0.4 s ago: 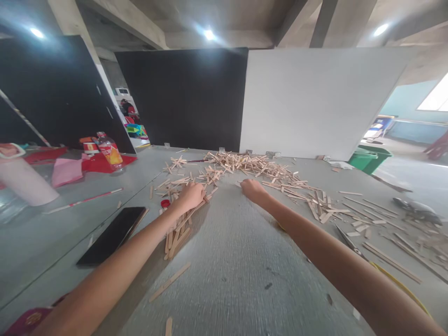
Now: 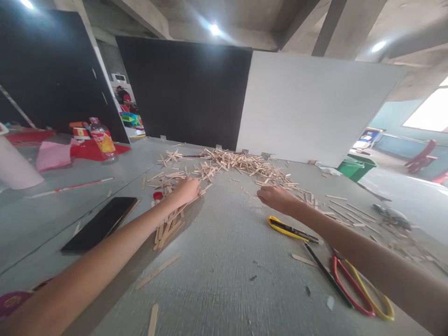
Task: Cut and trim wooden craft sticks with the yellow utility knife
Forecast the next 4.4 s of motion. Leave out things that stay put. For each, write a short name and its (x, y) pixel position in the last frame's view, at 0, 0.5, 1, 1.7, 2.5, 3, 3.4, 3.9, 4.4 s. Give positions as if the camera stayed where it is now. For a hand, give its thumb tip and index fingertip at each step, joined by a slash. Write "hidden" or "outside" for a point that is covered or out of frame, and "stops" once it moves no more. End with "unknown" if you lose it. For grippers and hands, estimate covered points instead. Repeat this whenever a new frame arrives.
thin wooden stick piece: (255, 195) (245, 191) (239, 182) hidden hidden hidden hidden (265, 201) hidden
left hand: (202, 191)/(201, 185) (202, 191)/(201, 186) (209, 167)/(207, 166) (271, 141)/(271, 141) (246, 155)/(246, 159) (255, 151)/(256, 155) (286, 159)/(275, 143) (261, 202)/(254, 200) (281, 176)/(279, 173)
right hand: (259, 202)/(261, 201) (248, 195)/(248, 193) (238, 189)/(240, 186) (235, 206)/(242, 210) (245, 202)/(245, 206) (260, 203)/(250, 214) (253, 217)/(226, 225) (274, 203)/(269, 206) (195, 243)/(199, 216)

